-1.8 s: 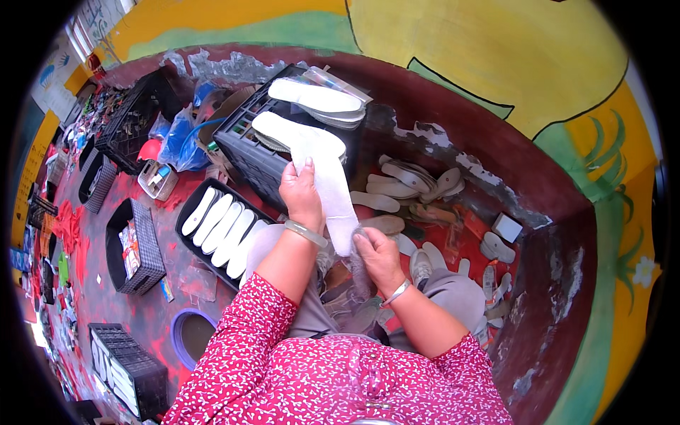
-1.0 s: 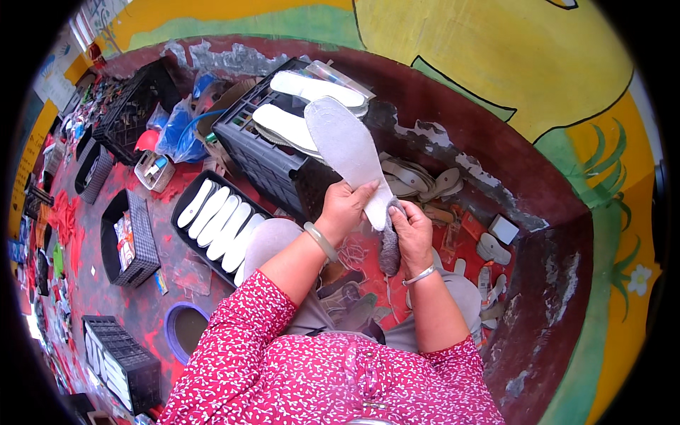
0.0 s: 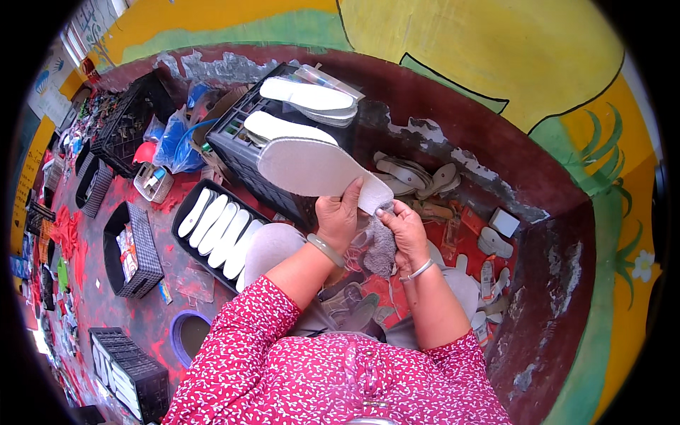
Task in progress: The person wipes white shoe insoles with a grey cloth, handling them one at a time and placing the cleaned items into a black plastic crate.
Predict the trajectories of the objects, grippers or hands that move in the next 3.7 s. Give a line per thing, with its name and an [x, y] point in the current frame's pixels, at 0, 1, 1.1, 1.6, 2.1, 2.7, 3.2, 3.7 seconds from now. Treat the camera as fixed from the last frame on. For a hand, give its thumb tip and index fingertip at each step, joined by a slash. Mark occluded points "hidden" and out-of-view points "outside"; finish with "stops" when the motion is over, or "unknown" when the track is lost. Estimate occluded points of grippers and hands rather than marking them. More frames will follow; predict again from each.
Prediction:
white shoe insole: [325, 173] [327, 174] [328, 170] [312, 160] [342, 171] [308, 219] [170, 285] [195, 277]
grey cloth: [379, 244] [376, 246] [378, 246] [379, 250] [392, 249] [396, 249] [403, 283] [410, 280]
left hand: [358, 181]/[362, 183] [358, 183]/[364, 182] [356, 181]/[364, 179] [310, 157]/[318, 149] [341, 169]/[351, 159] [293, 212]/[324, 196] [154, 279]/[167, 267] [193, 277]/[195, 270]
right hand: [378, 210]/[376, 200] [375, 215]/[371, 206] [377, 216]/[374, 206] [377, 230]/[372, 224] [397, 215]/[391, 217] [399, 211]/[396, 220] [412, 235]/[407, 246] [423, 239]/[416, 248]

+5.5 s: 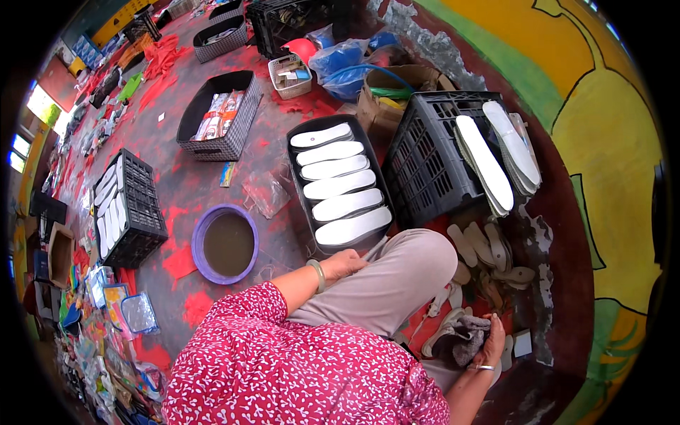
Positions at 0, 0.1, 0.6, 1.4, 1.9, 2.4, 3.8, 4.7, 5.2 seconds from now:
white shoe insole: [373, 251] [371, 256] [313, 199] [327, 138] [339, 146] stops
grey cloth: [467, 338] [468, 338] [467, 337] [458, 328] [459, 325] hidden [457, 326] [460, 307] [462, 309]
left hand: [366, 259]/[362, 264] [370, 259]/[368, 265] [304, 190]/[305, 184] [319, 138]/[322, 133] [327, 144]/[331, 143] [332, 153]/[331, 143] [303, 166]/[292, 160] [444, 159]/[455, 141] [477, 188]/[489, 166]
right hand: [498, 313]/[487, 318] [497, 313]/[486, 318] [495, 312]/[485, 317] [483, 302]/[475, 308] [479, 303]/[474, 308] unknown

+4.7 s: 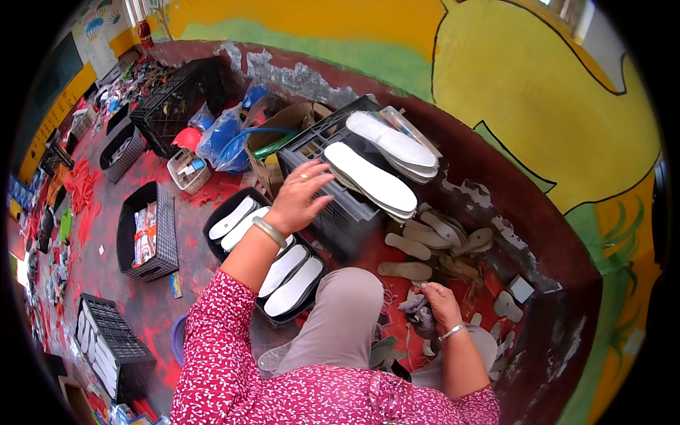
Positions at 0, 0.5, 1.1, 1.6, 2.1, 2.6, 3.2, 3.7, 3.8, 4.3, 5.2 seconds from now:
white shoe insole: [370, 177] [370, 177] [371, 170] [371, 157] [358, 161] [392, 233] [437, 286] [432, 297] [429, 302] [434, 300] [432, 284]
grey cloth: [419, 313] [422, 313] [427, 313] [418, 305] [434, 291] [453, 273] [453, 290] [462, 275] [464, 272] [470, 268] [448, 277]
left hand: [325, 199]/[328, 177] [375, 204]/[379, 175] [367, 183]/[381, 174] [365, 176]/[385, 164] [353, 182]/[374, 165] [379, 200]/[391, 193] [446, 261]/[448, 255] [446, 283]/[449, 278] [445, 289]/[448, 284] [448, 288]/[451, 283] [436, 249]/[437, 258]
right hand: [423, 285]/[419, 293] [423, 285]/[421, 296] [427, 285]/[422, 295] [421, 283]/[422, 273] [404, 230]/[401, 204] [487, 246]/[474, 242] [471, 265]/[463, 249] [471, 265]/[469, 253] [474, 268]/[471, 257] [472, 263]/[470, 266] [448, 264]/[445, 258]

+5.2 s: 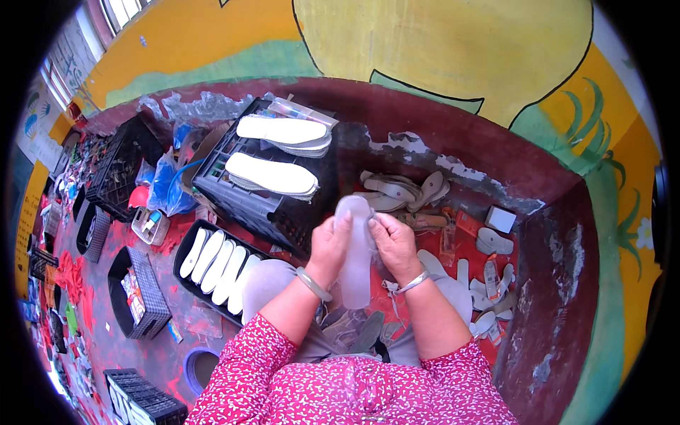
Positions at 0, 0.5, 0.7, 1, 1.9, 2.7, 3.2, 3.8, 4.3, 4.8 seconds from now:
white shoe insole: [355, 252] [326, 234] [320, 234] [313, 230] [354, 262] [361, 259] [357, 265] [320, 241] [337, 219] [340, 224]
grey cloth: [375, 239] [355, 255] [354, 261] [375, 291] [394, 253] [394, 258] [370, 250] [361, 269] [381, 272] [407, 244]
left hand: [347, 216]/[356, 224] [301, 195]/[316, 196] [287, 194]/[302, 191] [273, 192]/[285, 186] [384, 268]/[376, 259] [368, 230]/[378, 227] [346, 217]/[357, 220] [280, 198]/[289, 189] [324, 203]/[339, 200] [341, 223]/[344, 200]
right hand: [368, 226]/[366, 221] [350, 250]/[352, 249] [351, 257]/[351, 256] [359, 263]/[354, 265] [397, 258]/[397, 253] [393, 229]/[390, 214] [365, 237]/[369, 240] [355, 266]/[361, 268] [370, 248]/[369, 252] [415, 233]/[406, 220]

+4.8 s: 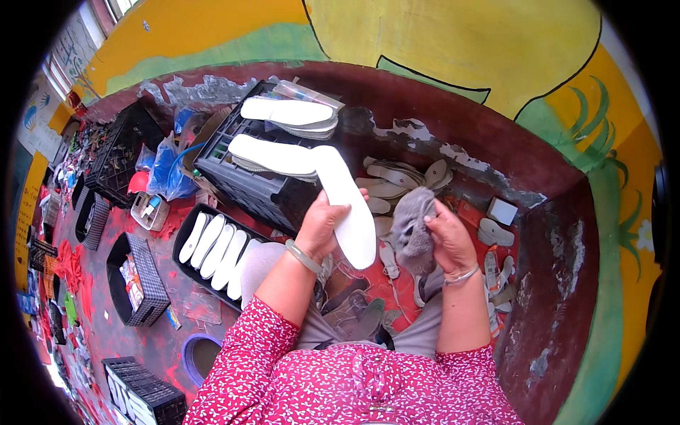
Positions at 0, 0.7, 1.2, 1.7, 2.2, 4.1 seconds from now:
white shoe insole: [346, 206] [387, 257] [373, 265] [377, 267] [371, 255] [363, 231]
grey cloth: [414, 228] [413, 220] [387, 217] [391, 215] [374, 230] [358, 212]
left hand: [348, 205]/[351, 182] [391, 260]/[404, 227] [375, 248]/[391, 213] [375, 247]/[394, 219] [368, 240]/[388, 208] [349, 197]/[378, 191]
right hand: [423, 216]/[414, 204] [409, 217]/[414, 202] [389, 228]/[390, 214] [390, 225]/[394, 213] [380, 233]/[381, 221] [359, 241]/[364, 210]

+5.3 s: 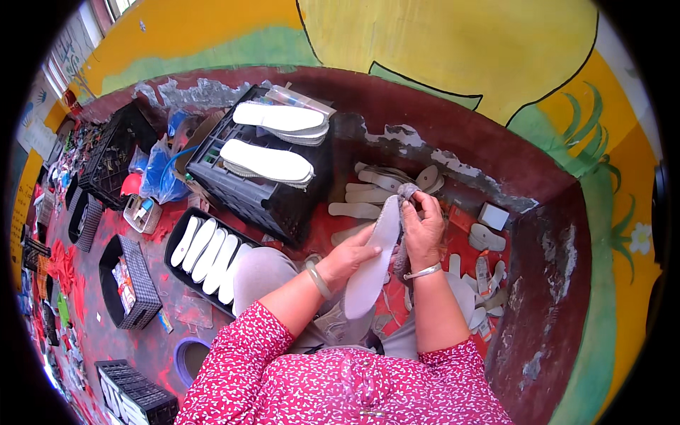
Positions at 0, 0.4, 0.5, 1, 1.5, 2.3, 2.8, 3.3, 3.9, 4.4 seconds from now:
white shoe insole: [374, 257] [375, 254] [368, 243] [344, 219] [318, 202] [345, 200] [351, 195] [219, 222] [164, 281] [207, 252]
grey cloth: [406, 218] [407, 228] [418, 220] [345, 248] [399, 267] [389, 276] [397, 279] [384, 286] [375, 299] [375, 289]
left hand: [383, 245]/[389, 222] [380, 243]/[390, 222] [368, 221]/[383, 210] [327, 194]/[345, 182] [291, 178]/[313, 160] [340, 203]/[333, 167] [345, 225]/[337, 195] [228, 254]/[218, 235] [166, 291]/[162, 284] [211, 261]/[211, 255]
right hand: [404, 206]/[409, 196] [414, 200]/[418, 192] [421, 199]/[425, 191] [341, 265]/[339, 254] [402, 243]/[393, 234] [374, 249]/[367, 247] [376, 247]/[370, 245] [371, 263]/[367, 263] stops

